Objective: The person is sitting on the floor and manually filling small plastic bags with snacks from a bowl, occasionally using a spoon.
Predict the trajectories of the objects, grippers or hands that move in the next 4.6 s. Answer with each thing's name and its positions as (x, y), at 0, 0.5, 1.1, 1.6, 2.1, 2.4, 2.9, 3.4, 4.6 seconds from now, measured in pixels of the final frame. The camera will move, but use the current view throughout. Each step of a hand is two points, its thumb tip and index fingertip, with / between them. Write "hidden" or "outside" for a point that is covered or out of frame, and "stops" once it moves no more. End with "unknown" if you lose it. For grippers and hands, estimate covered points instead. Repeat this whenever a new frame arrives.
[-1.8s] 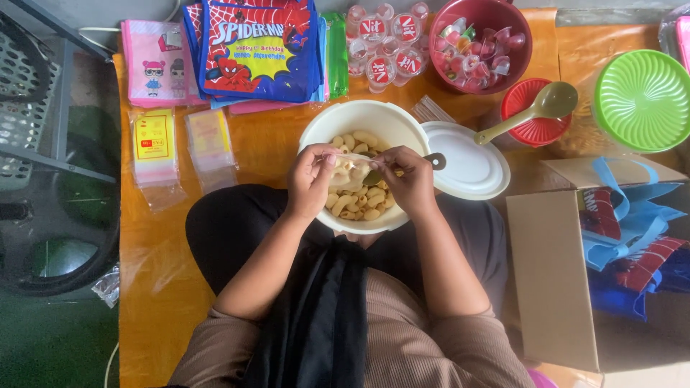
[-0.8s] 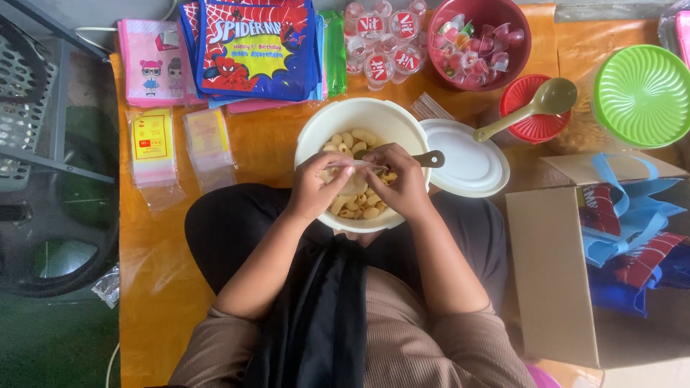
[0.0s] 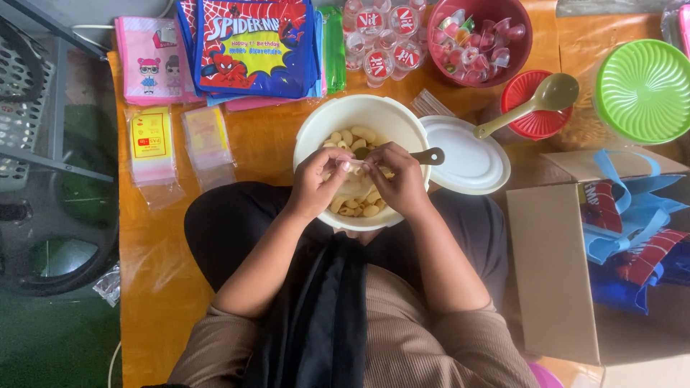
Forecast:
small clear bag of pale macaroni snacks: (353, 180) (352, 181) (348, 178) (347, 175) (343, 170) (344, 177) (354, 170) (338, 162) (252, 133)
olive plastic spoon: (413, 158) (413, 158) (413, 158) (413, 158) (413, 158) (413, 158) (413, 158) (405, 164) (350, 167)
left hand: (348, 163)/(352, 162) (350, 167)/(354, 165) (350, 168)/(353, 168) (334, 159)/(339, 166) (321, 150)/(328, 154) (327, 150)/(331, 151) (368, 187)/(357, 151) (345, 168)/(341, 149) (251, 131)/(237, 126)
right hand: (365, 165)/(368, 167) (360, 172)/(366, 169) (358, 168)/(360, 167) (362, 165)/(364, 165) (366, 161)/(377, 164) (376, 157)/(385, 164) (381, 154)/(387, 157) (410, 146)/(399, 146) (404, 178)/(401, 163)

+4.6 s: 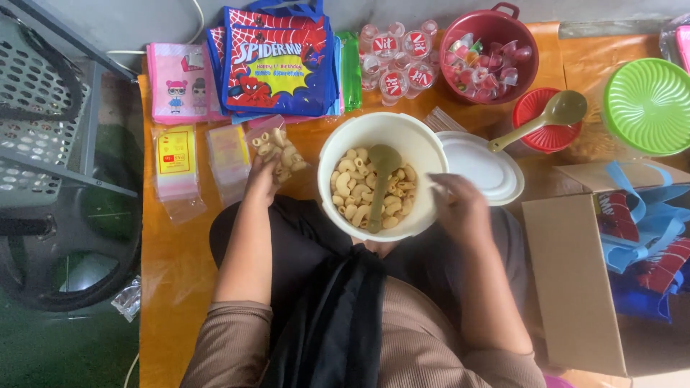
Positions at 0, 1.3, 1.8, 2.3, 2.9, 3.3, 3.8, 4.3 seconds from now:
round white lid: (478, 168) (378, 193) (381, 181) (387, 179) (378, 184) (383, 179) (384, 175) (375, 172)
left hand: (280, 149)/(265, 144) (339, 172)/(317, 145) (336, 158)/(338, 133) (391, 186)/(359, 138) (391, 189)/(362, 135) (391, 188)/(363, 134) (384, 185)/(362, 134) (324, 168)/(304, 153)
right hand: (433, 191)/(430, 177) (441, 169)/(448, 161) (435, 155)/(437, 152) (352, 99)/(366, 116) (362, 107)/(367, 108) (420, 153)/(438, 128) (370, 214)/(388, 174) (391, 208)/(421, 185)

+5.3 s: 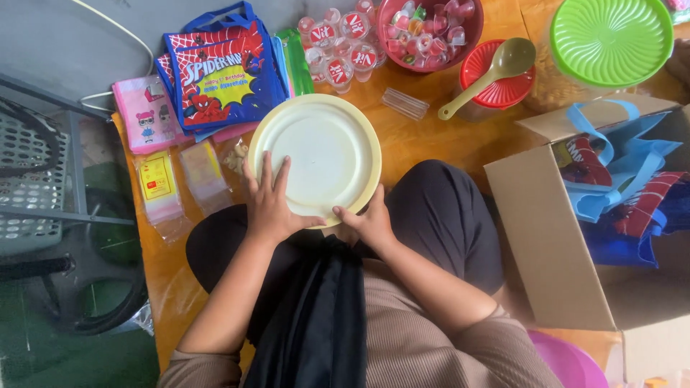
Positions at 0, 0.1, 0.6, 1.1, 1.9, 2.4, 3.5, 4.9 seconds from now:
large cream plastic tub: (316, 162) (319, 162) (318, 162) (322, 164) (321, 170) (368, 110) outside outside
round white lid: (316, 161) (319, 161) (317, 161) (322, 163) (321, 168) (370, 104) outside outside
green ribbed lid: (611, 39) (611, 39) (611, 39) (611, 39) (611, 39) (611, 39) (611, 39) (335, 163)
clear tub of orange snack sticks: (585, 65) (585, 65) (585, 65) (585, 65) (585, 65) (585, 65) (585, 65) (332, 170)
left hand: (327, 222)/(289, 158) (329, 222)/(292, 158) (331, 221)/(294, 159) (322, 203)/(297, 154) (339, 155)/(310, 99) (217, 182)/(208, 190) (232, 175)/(226, 192) (259, 188)/(257, 167)
right hand: (328, 207)/(362, 192) (335, 206)/(367, 192) (318, 138)/(321, 98) (338, 152)/(357, 111) (353, 121)/(360, 114) (458, 93)/(451, 76) outside (351, 136)/(350, 123)

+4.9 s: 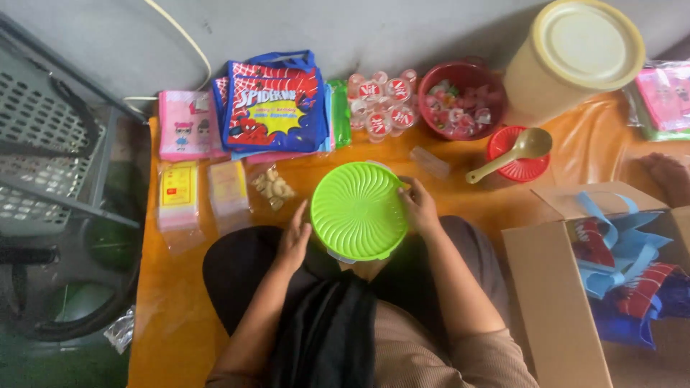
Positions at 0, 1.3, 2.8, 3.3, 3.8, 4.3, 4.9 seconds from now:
green ribbed lid: (360, 210) (358, 216) (457, 181) (452, 176) (456, 176) (460, 195) (460, 195)
small clear zip bag: hidden hidden hidden (182, 239) (179, 233) (267, 213) (339, 239)
left hand: (308, 223)/(306, 201) (331, 226)/(313, 197) (305, 210)/(300, 197) (200, 219)/(176, 229) (179, 241)/(179, 234) (284, 222)/(277, 217) (351, 249)/(345, 253)
right hand: (399, 191)/(399, 179) (344, 164)/(357, 167) (443, 203)/(459, 202) (444, 201)/(456, 198) (453, 197)/(458, 196) (418, 203)/(419, 196) (352, 245)/(353, 241)

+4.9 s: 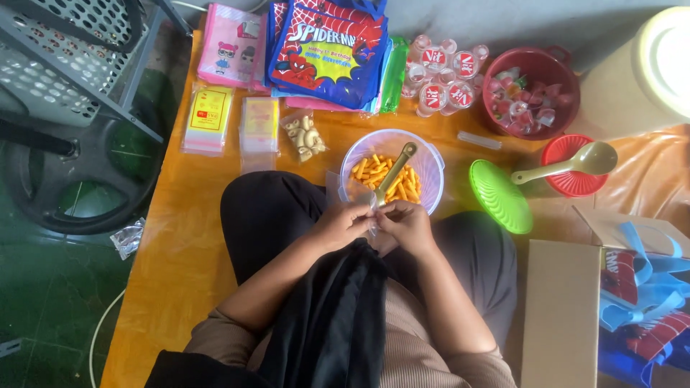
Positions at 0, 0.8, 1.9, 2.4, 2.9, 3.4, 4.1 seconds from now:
olive plastic spoon: (387, 180) (387, 180) (387, 180) (388, 204) (436, 209) (424, 217) (414, 228)
small clear zip bag: (364, 209) (376, 217) (339, 203) (350, 186) (385, 228) (384, 231) (373, 225)
left hand: (375, 222)/(368, 224) (383, 242)/(390, 192) (355, 223)/(358, 182) (366, 198)/(357, 168) (394, 257)/(396, 211) (391, 259)/(396, 215) (380, 250)/(387, 207)
right hand: (374, 219)/(376, 215) (400, 222)/(412, 202) (401, 208)/(398, 192) (405, 185)/(406, 194) (438, 234)/(445, 196) (436, 244)/(437, 224) (412, 240)/(410, 238)

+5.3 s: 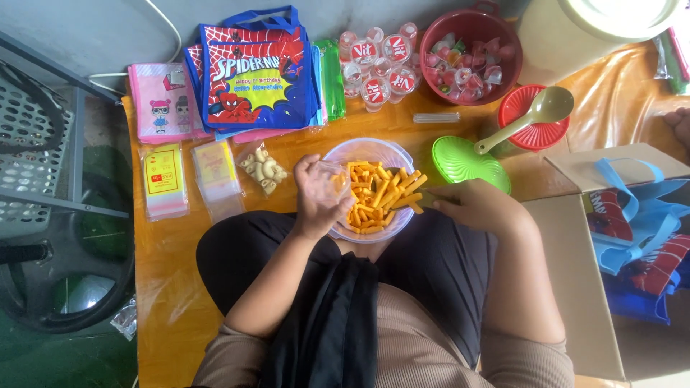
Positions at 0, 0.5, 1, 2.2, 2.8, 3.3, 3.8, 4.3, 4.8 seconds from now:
olive plastic spoon: (415, 194) (410, 180) (381, 171) (392, 163) (393, 191) (393, 211) (397, 197) (394, 191) (380, 179)
small clear zip bag: (331, 185) (354, 189) (352, 189) (316, 187) (346, 186) (343, 186) (324, 182) (342, 190) (345, 195)
left hand: (360, 199)/(319, 152) (372, 203)/(353, 172) (368, 197)/(347, 169) (329, 181)/(316, 161) (360, 192)/(351, 165) (356, 190)/(352, 164) (336, 187)/(330, 164) (357, 202)/(336, 174) (359, 202)/(338, 171)
right hand: (438, 200)/(432, 192) (428, 191)/(423, 181) (404, 186)/(397, 177) (417, 182)/(399, 170) (398, 197)/(401, 197) (393, 211)/(397, 209) (420, 205)/(411, 192) (414, 207)/(407, 191) (406, 201)/(398, 187)

